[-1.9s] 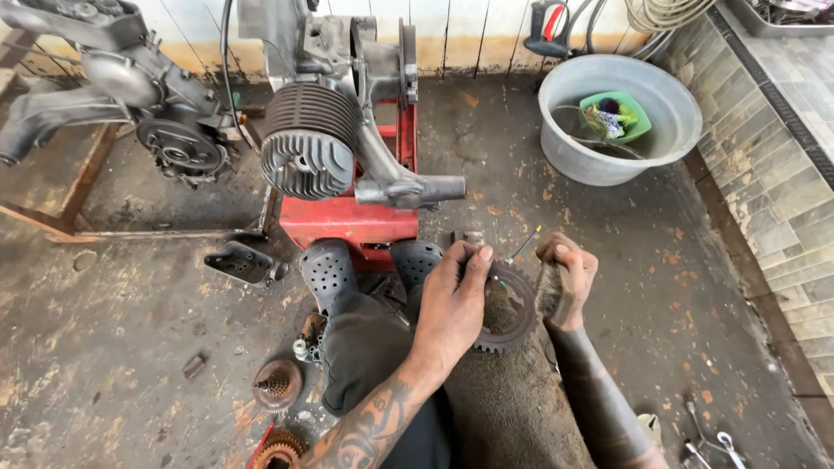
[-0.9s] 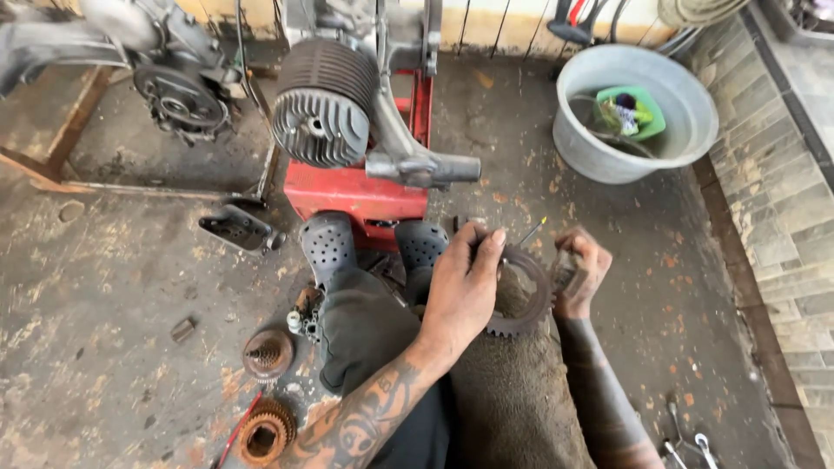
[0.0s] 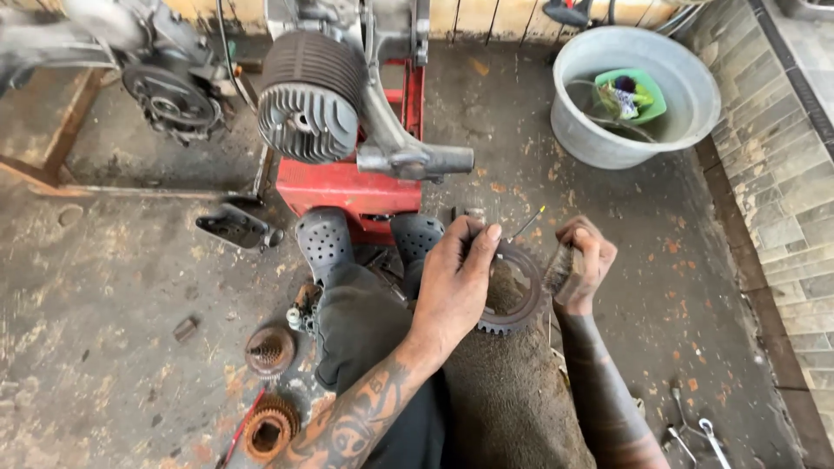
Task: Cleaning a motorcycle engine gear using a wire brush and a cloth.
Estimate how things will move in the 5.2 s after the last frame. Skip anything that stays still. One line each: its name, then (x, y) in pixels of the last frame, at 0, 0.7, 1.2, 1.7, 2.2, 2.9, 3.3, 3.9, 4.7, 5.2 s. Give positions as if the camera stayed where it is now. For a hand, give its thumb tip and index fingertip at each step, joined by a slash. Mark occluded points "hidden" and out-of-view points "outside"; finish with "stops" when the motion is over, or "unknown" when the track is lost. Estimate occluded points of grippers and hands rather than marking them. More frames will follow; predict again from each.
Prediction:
toothed metal ring gear: (503, 287) (485, 294) (480, 291) (496, 305) (495, 313) (480, 302) (480, 297) (480, 296) (479, 293) (523, 298)
wooden-handled wire brush: (563, 268) (574, 283) (573, 298) (571, 304) (574, 296) (533, 306) (540, 285) (536, 290) (534, 284) (558, 301)
left hand: (490, 226)/(494, 253) (475, 222)/(478, 255) (483, 220)/(491, 259) (525, 281)/(513, 272) (518, 369)/(507, 264) (506, 342)/(481, 246) (508, 344)/(483, 246) (509, 340)/(483, 244) (508, 340)/(482, 244) (539, 349)/(532, 249)
right hand: (573, 234)/(557, 251) (583, 273)/(570, 297) (593, 282)/(560, 310) (590, 285)/(552, 312) (602, 288)/(556, 298) (556, 290)/(541, 289) (555, 269)/(550, 279) (556, 273)/(544, 277) (556, 271)/(536, 283) (591, 283)/(566, 284)

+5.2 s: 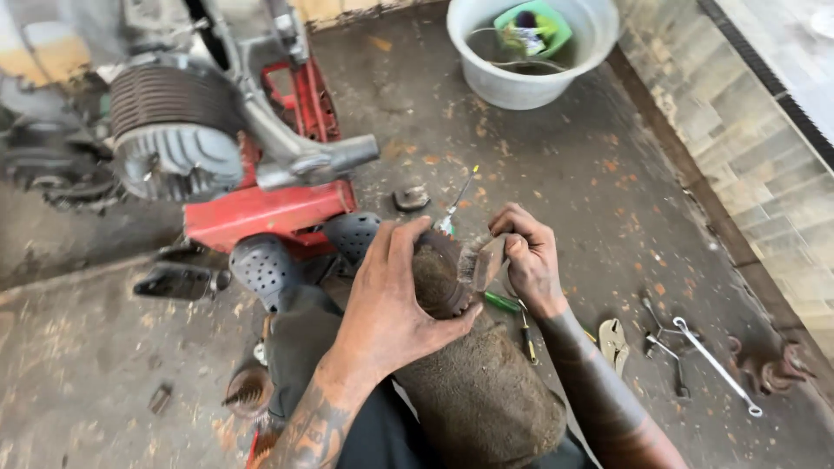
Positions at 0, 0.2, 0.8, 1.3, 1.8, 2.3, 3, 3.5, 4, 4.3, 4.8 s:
toothed metal ring gear: (438, 272) (481, 268) (515, 264) (492, 271) (489, 278) (471, 275) (469, 269) (477, 272) (481, 276) (483, 274) (479, 265)
wooden-handled wire brush: (486, 261) (529, 264) (569, 260) (528, 277) (544, 273) (529, 281) (516, 264) (535, 265) (530, 264) (524, 265) (521, 257)
left hand: (468, 315)/(429, 224) (504, 314)/(480, 220) (543, 314)/(517, 221) (520, 321)/(499, 226) (517, 326)/(493, 233) (506, 320)/(469, 232) (504, 307)/(460, 223) (508, 310)/(473, 226) (511, 312)/(477, 223) (511, 313)/(481, 228) (510, 308)/(474, 221)
right hand: (507, 235)/(493, 241) (553, 246)/(537, 254) (592, 248)/(566, 267) (559, 252)/(546, 260) (569, 260)/(545, 270) (554, 261)/(524, 260) (541, 246)/(516, 242) (545, 239)/(529, 255) (538, 234)/(521, 255) stops

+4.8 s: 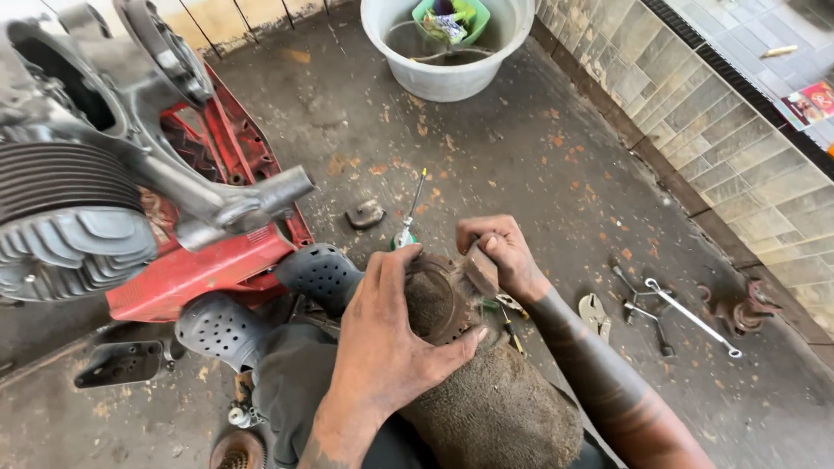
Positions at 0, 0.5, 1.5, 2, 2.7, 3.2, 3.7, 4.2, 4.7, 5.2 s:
toothed metal ring gear: (433, 300) (437, 300) (436, 304) (428, 304) (416, 302) (416, 303) (413, 298) (415, 298) (411, 300) (401, 296)
wooden-handled wire brush: (478, 271) (483, 273) (477, 274) (479, 263) (476, 275) (474, 292) (457, 295) (474, 279) (459, 304) (463, 275)
left hand: (476, 338)/(417, 251) (473, 340)/(421, 252) (467, 349)/(428, 248) (469, 344)/(417, 257) (451, 339)/(406, 256) (449, 346)/(407, 263) (457, 337)/(400, 256) (462, 327)/(388, 259) (462, 324)/(389, 260) (466, 318)/(379, 264)
right hand: (486, 245)/(476, 260) (491, 252)/(480, 275) (482, 243)/(471, 264) (492, 243)/(480, 261) (489, 255)/(488, 267) (493, 272)/(489, 272) (484, 266)/(480, 260) (497, 261)/(490, 260) (487, 285)/(479, 270) (488, 261)/(478, 260)

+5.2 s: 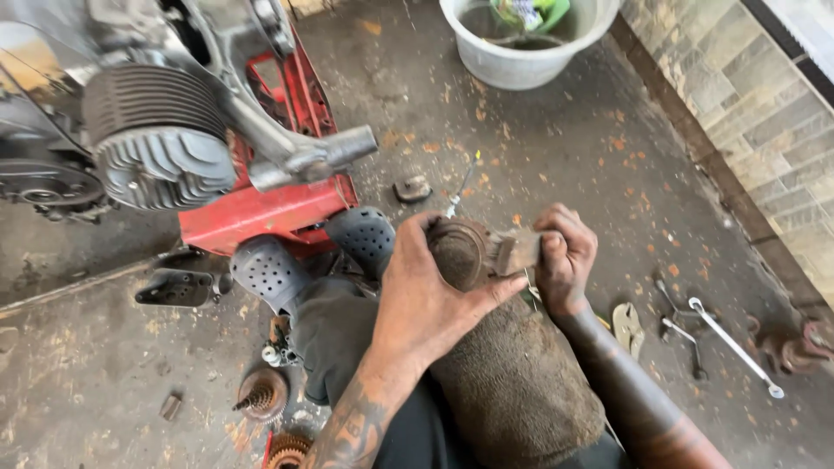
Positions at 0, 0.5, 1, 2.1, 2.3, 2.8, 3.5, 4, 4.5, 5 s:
toothed metal ring gear: (459, 255) (452, 251) (451, 251) (322, 355) (317, 387) outside outside (184, 224) (78, 175) (116, 179)
wooden-handled wire brush: (517, 250) (497, 247) (510, 244) (607, 228) (633, 223) (637, 263) (420, 360) (277, 250) (200, 140) (203, 200)
left hand: (521, 285)/(441, 222) (520, 282)/(432, 215) (514, 286)/(429, 220) (221, 359)/(337, 281) (237, 395)/(330, 305) outside/(301, 384) outside/(299, 371) (216, 227)/(123, 158) outside/(18, 98) (86, 180)/(103, 150)
right hand: (548, 238)/(532, 240) (530, 225)/(532, 238) (548, 231)/(543, 237) (621, 235)/(585, 244) (635, 240)/(611, 233) (640, 328)/(662, 263) (474, 395)/(451, 352) (340, 297)/(300, 237) (267, 179)/(225, 123) (239, 223)/(211, 189)

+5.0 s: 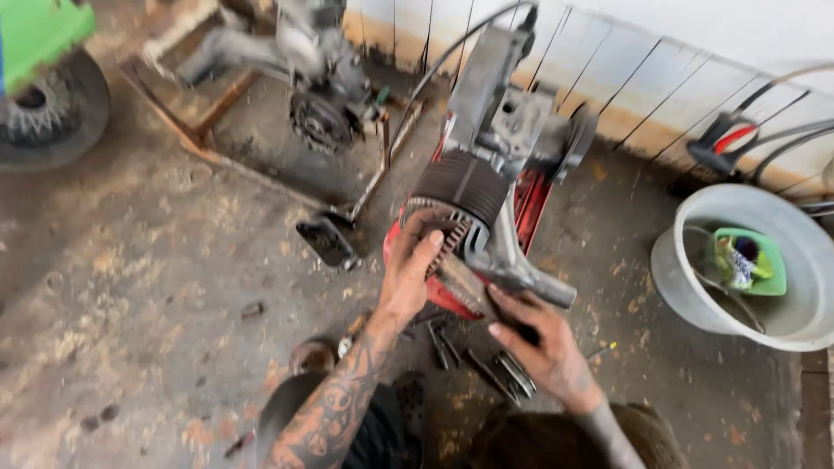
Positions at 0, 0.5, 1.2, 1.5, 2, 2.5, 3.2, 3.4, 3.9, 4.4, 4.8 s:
toothed metal ring gear: (444, 242) (442, 268) (459, 266) (468, 273) (451, 258) (449, 271) (450, 264) (452, 278) (448, 282) (454, 289) (459, 277)
wooden-handled wire brush: (478, 294) (487, 296) (493, 298) (488, 329) (466, 324) (491, 298) (469, 309) (482, 346) (476, 348) (481, 350) (473, 326)
left hand: (437, 238)/(447, 214) (417, 261)/(437, 224) (443, 258)/(450, 234) (447, 259)/(467, 226) (457, 257)/(451, 224) (436, 256)/(448, 241) (440, 250)/(448, 243) (434, 263)/(455, 246) (442, 271)/(450, 245) (453, 277)/(461, 249) (452, 260)/(457, 242)
right hand: (491, 333)/(486, 290) (502, 328)/(506, 300) (502, 329)/(508, 301) (509, 343)/(483, 326) (477, 349)/(468, 312) (499, 328)/(507, 303) (471, 344)/(473, 308) (502, 345)/(476, 347) (485, 350)/(460, 342) (494, 349)/(468, 354) (485, 352)/(474, 315)

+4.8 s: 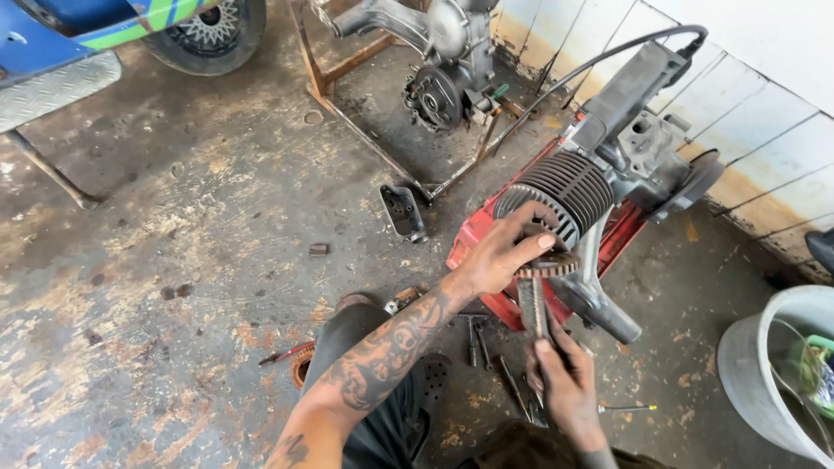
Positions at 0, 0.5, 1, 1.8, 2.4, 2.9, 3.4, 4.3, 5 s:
toothed metal ring gear: (547, 262) (548, 259) (549, 264) (553, 271) (556, 265) (524, 279) (441, 384) outside outside
wooden-handled wire brush: (536, 319) (555, 307) (548, 317) (554, 317) (561, 313) (534, 344) (500, 378) (347, 370) (334, 336)
left hand: (548, 242)/(554, 231) (543, 240)/(558, 227) (553, 244)/(554, 237) (557, 249)/(561, 240) (557, 242)/(568, 237) (511, 242)/(538, 235) (401, 351)/(451, 286) outside/(27, 424) outside/(1, 377)
right hand: (541, 347)/(539, 310) (557, 343)/(564, 303) (535, 348)/(551, 304) (542, 347)/(554, 306) (556, 357)/(567, 313) (558, 407)/(550, 346) (517, 452)/(518, 371) (390, 429)/(345, 346) (370, 391)/(339, 326)

